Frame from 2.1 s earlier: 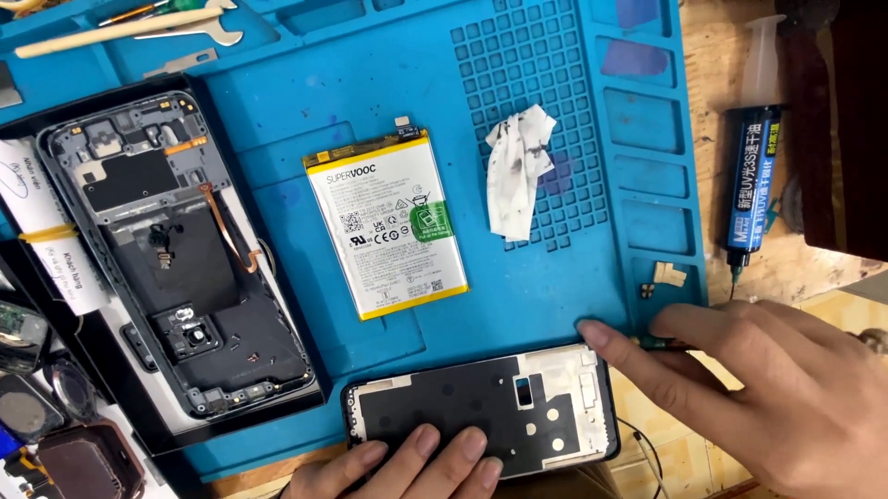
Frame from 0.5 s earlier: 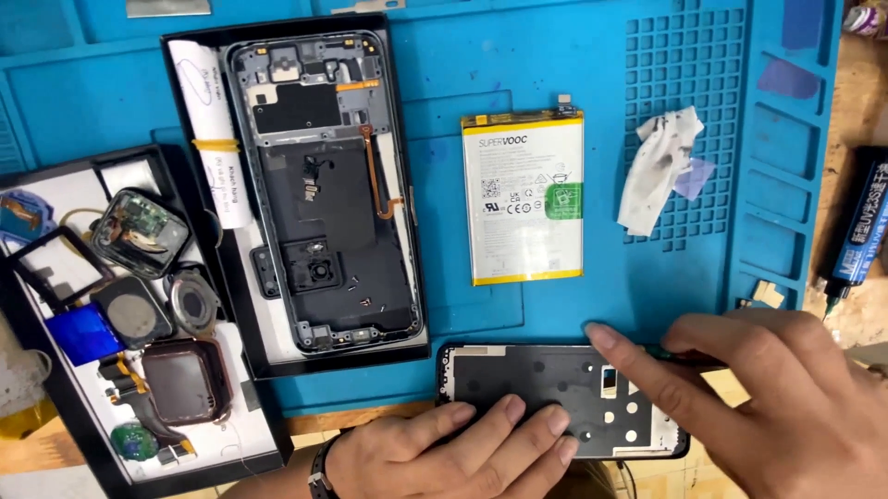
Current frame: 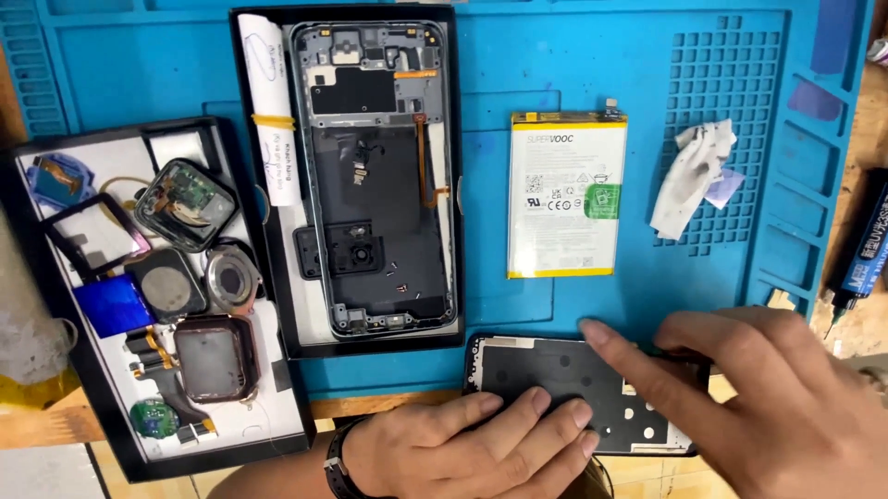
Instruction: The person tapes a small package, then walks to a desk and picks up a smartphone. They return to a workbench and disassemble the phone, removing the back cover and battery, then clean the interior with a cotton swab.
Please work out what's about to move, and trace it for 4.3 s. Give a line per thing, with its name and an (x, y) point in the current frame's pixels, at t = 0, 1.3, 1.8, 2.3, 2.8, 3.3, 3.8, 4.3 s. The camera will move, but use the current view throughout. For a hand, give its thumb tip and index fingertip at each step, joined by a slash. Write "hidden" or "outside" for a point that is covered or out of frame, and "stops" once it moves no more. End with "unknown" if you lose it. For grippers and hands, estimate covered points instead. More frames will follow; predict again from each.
black and silver phone midframe: (583, 395) (567, 392) (562, 381) (579, 381) (576, 372) (591, 386) (591, 386) (617, 464)
thin dark-handled scraping tool: (673, 355) (596, 340) (581, 327) (570, 308) (655, 363) hidden hidden hidden
left hand: (562, 474)/(589, 437) (535, 491)/(570, 445) (534, 486)/(562, 437) (555, 460)/(560, 439) (542, 483)/(568, 440) outside outside outside
right hand: outside/(605, 328) (565, 379)/(518, 310) (574, 363)/(509, 311) (566, 334)/(496, 302) (627, 376)/(554, 342) outside (649, 498)/(647, 405) outside/(699, 399)

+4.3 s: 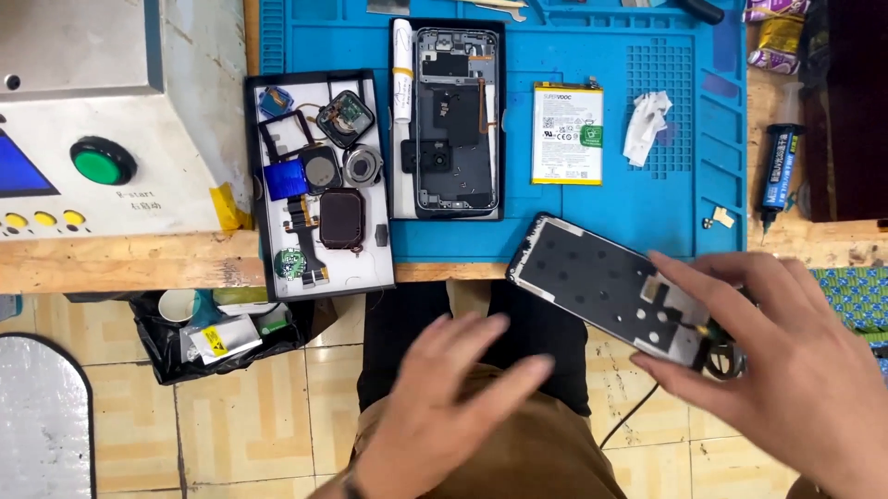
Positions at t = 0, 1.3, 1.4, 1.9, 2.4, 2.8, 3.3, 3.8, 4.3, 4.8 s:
black and silver phone midframe: (610, 291) (598, 304) (596, 299) (570, 308) (570, 298) (569, 302) (564, 294) (556, 290) stops
thin dark-handled scraping tool: hidden (663, 295) (661, 291) (638, 262) (636, 258) (678, 236) (621, 268) (617, 264) (610, 262) (595, 253)
left hand: (516, 378)/(534, 355) (608, 345)/(612, 342) (604, 340)/(610, 338) (573, 343)/(573, 351) (574, 337)/(578, 343) (570, 348)/(580, 342) (567, 333)/(566, 342) (565, 331)/(564, 336) (567, 330)/(566, 334) (563, 332)/(556, 338)
right hand: (653, 368)/(662, 253) (655, 295)/(613, 261) (670, 285)/(613, 257) (642, 280)/(592, 248) (639, 273)/(589, 247) (663, 250)/(617, 223) (616, 287)/(572, 254) (611, 282)/(570, 252) (605, 278)/(562, 251) (594, 280)/(549, 241)

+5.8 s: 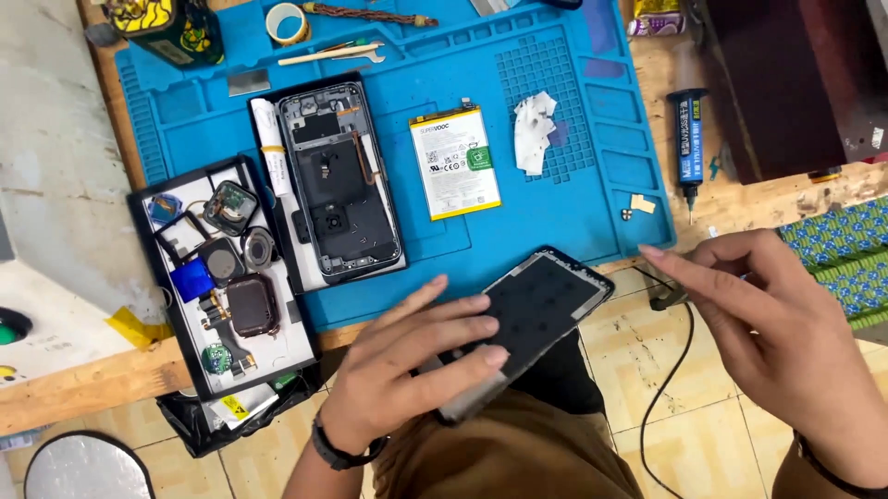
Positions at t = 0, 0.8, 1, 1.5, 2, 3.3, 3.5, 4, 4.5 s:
black and silver phone midframe: (516, 333) (478, 321) (475, 320) (467, 310) (471, 317) (456, 313) (454, 312) (494, 320) (499, 331)
thin dark-handled scraping tool: (728, 272) (618, 278) (614, 277) (601, 251) (578, 257) (507, 267) (484, 275) (490, 280) (464, 268)
left hand: (491, 366)/(496, 345) (485, 368)/(505, 336) (486, 366)/(503, 334) (470, 344)/(487, 321) (469, 347)/(494, 324) (465, 351)/(474, 324) (463, 358)/(480, 326) (509, 353)/(509, 332) (504, 373)/(509, 351)
right hand: (694, 291)/(657, 249) (605, 282)/(556, 254) (621, 276)/(554, 254) (616, 256)/(546, 244) (583, 273)/(532, 255) (518, 290)/(463, 266) (498, 289)/(440, 274) (501, 300)/(446, 278) (474, 275)/(422, 277)

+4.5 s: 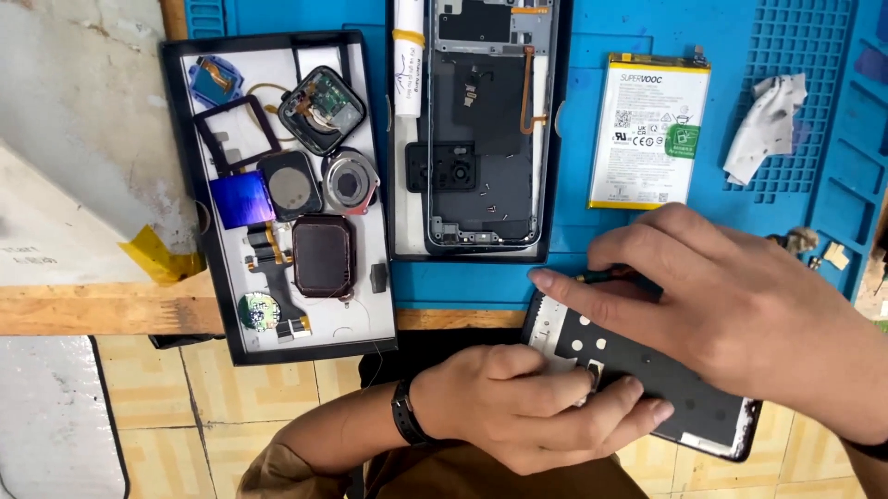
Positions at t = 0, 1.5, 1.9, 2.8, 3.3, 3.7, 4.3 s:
black and silver phone midframe: (640, 371) (634, 423) (638, 419) (619, 408) (614, 400) (617, 401) (621, 482)
thin dark-handled scraping tool: (610, 277) (752, 336) (742, 334) (727, 298) (642, 293) (644, 286) hidden
left hand: (633, 423)/(657, 406) (623, 433)/(628, 444) (627, 436)/(638, 443) (602, 422)/(612, 433) (595, 425)/(613, 384) (601, 423)/(619, 382) (551, 462)/(589, 465)
right hand: (616, 287)/(550, 272) (733, 331)/(675, 292) (724, 329)/(669, 290) (723, 309)/(660, 274) (642, 312)/(586, 276) (640, 305)/(583, 274) unknown

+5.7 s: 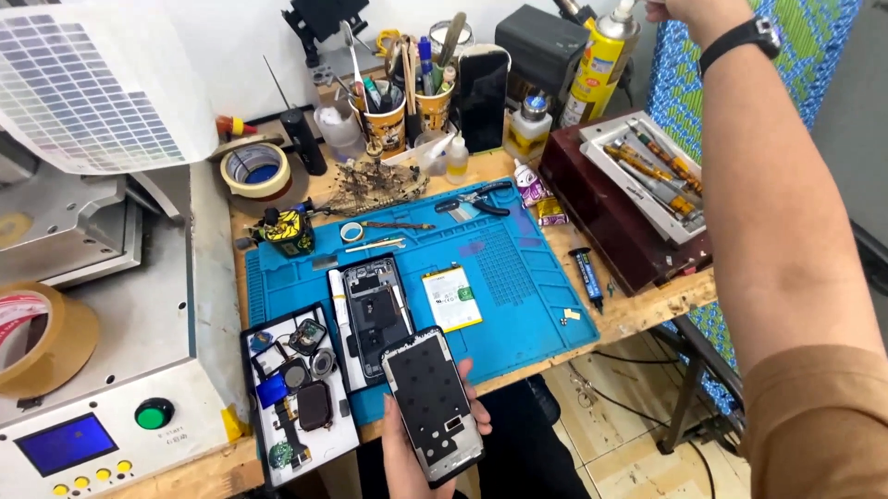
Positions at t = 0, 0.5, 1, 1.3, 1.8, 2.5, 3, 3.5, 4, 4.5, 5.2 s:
black and silver phone midframe: (431, 405) (439, 386) (443, 425) (445, 423) (443, 416) (443, 419) (460, 387) (454, 395) (452, 391) (440, 381) (423, 387)
small white cleaning wad: hidden hidden hidden (458, 359) (456, 352) (462, 388) (480, 372) (472, 400) (488, 440) (463, 460) (483, 439)
left hand: (386, 390)/(460, 359) (397, 371)/(476, 354) (408, 390)/(483, 400) (408, 390)/(485, 403) (408, 384)/(483, 398) (407, 389)/(477, 414) (428, 356)/(491, 382) (420, 363)/(475, 376) (413, 368)/(484, 373) (395, 376)/(473, 354) (378, 389)/(457, 355)

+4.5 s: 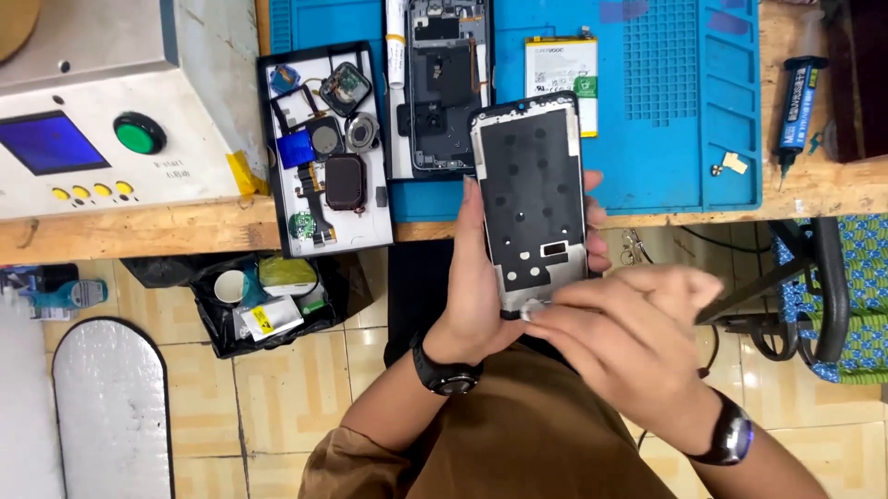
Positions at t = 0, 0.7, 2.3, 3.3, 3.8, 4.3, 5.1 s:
black and silver phone midframe: (531, 204) (505, 205) (471, 196) (558, 221) (555, 213) (541, 208) (538, 207)
small white cleaning wad: (531, 309) (567, 295) (495, 280) hidden hidden hidden hidden
left hand: (469, 178)/(594, 179) (442, 189)/(567, 173) (409, 229)/(521, 161) (578, 257)/(511, 174) (557, 265)/(509, 182) (538, 273)/(498, 190) (537, 274)/(485, 177)
right hand: (542, 320)/(538, 317) (578, 313)/(569, 306) (499, 275)/(503, 276) unknown

